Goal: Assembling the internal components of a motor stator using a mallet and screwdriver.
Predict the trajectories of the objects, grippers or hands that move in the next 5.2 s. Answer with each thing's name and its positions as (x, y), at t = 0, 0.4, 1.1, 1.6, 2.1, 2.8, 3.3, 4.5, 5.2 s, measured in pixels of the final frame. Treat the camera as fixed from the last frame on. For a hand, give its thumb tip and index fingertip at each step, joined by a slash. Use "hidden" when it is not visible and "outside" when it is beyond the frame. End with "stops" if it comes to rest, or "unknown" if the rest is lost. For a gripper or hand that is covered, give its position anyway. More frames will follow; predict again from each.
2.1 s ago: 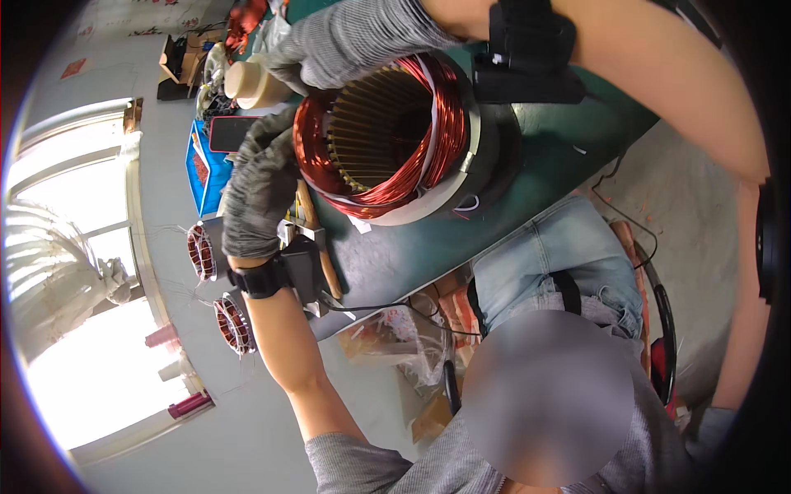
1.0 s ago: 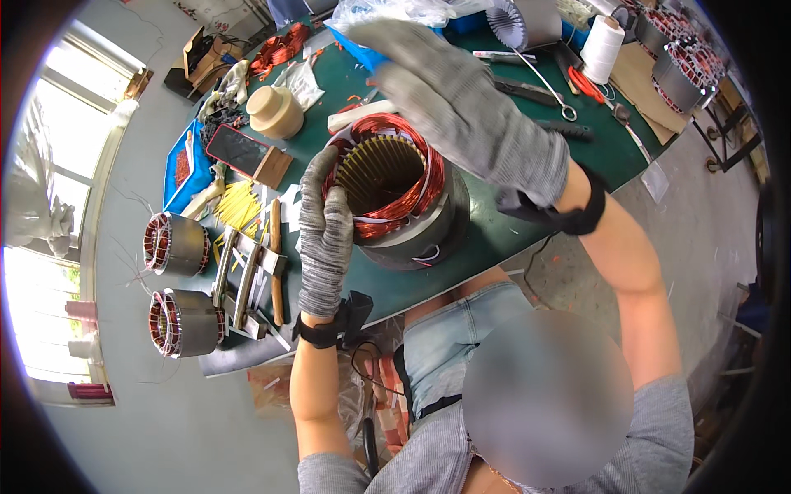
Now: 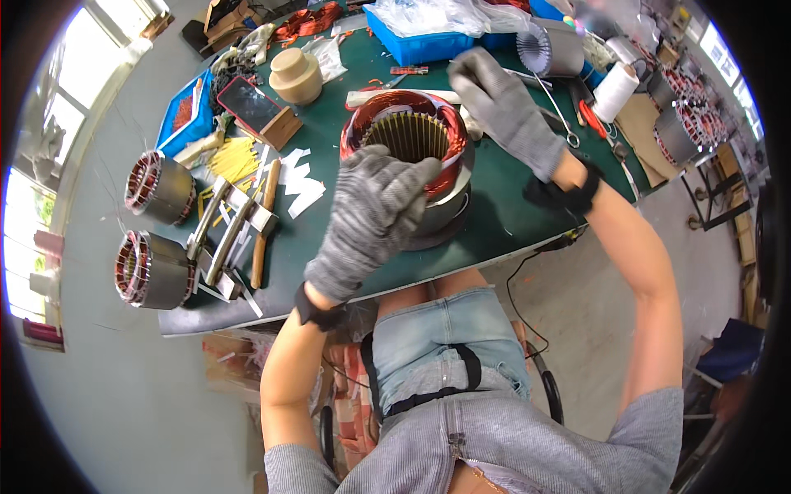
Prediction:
left hand: (423, 194)/(438, 166) (493, 180)/(483, 141) (504, 189)/(496, 151) (506, 190)/(500, 161) (511, 196)/(505, 167) (499, 199)/(494, 168) (450, 187)/(450, 158) (550, 222)/(552, 197) (497, 248)/(503, 238)
right hand: (457, 84)/(460, 81) (488, 109)/(484, 122) (500, 120)/(497, 125) (492, 133)/(500, 145) (519, 52)/(506, 34) (424, 48)/(404, 57) (463, 119)/(462, 98) (589, 212)/(586, 219) (624, 95)/(629, 88)

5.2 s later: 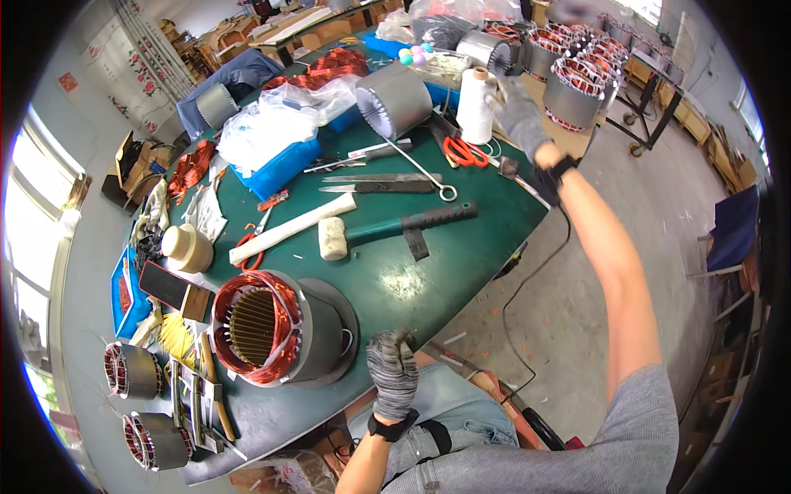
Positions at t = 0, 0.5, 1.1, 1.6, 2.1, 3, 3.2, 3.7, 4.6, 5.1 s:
white thread spool: (476, 106) (457, 62) (503, 57) (543, 55) (563, 95) (526, 116) (529, 118) (522, 126) stops
white binding string: (468, 141) (468, 141) (400, 117) (437, 266) (443, 325) (456, 325) (459, 325) (454, 326) (479, 305) (454, 354)
left hand: (405, 344)/(407, 333) (430, 334)/(428, 313) (312, 151)/(339, 127) (338, 434)/(324, 433) (263, 464)/(270, 459) (286, 461)/(283, 456) (285, 456)/(279, 452) (283, 459)/(277, 449) (352, 418)/(332, 384) (343, 440)/(353, 429)
right hand: (485, 102)/(490, 88) (489, 18)/(492, 10) unknown

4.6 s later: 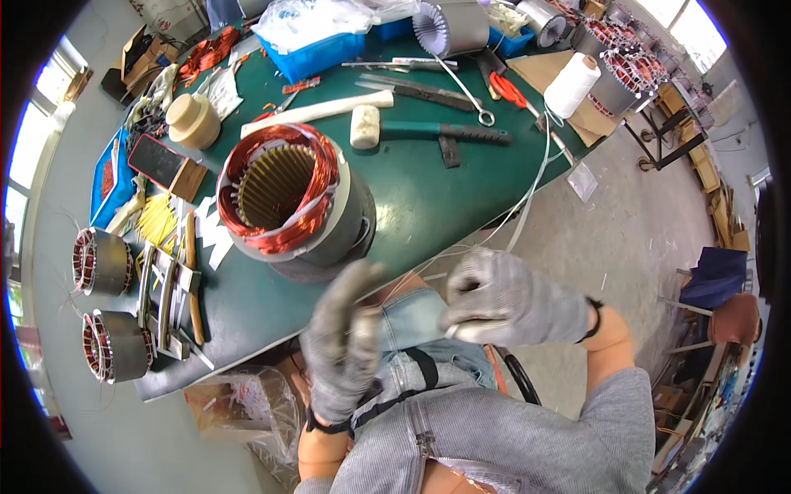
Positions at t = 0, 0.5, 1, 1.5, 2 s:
white binding string: (476, 245) (437, 296) (409, 291) (380, 308) (383, 325)
left hand: (371, 314)/(354, 269) (341, 348)/(350, 337) (357, 320)/(366, 301) (273, 361)/(284, 359) (233, 384)/(241, 385)
right hand: (466, 328)/(460, 314) (467, 291)/(463, 284) (456, 281)/(457, 274) (535, 222)/(525, 221) (600, 192)/(591, 187)

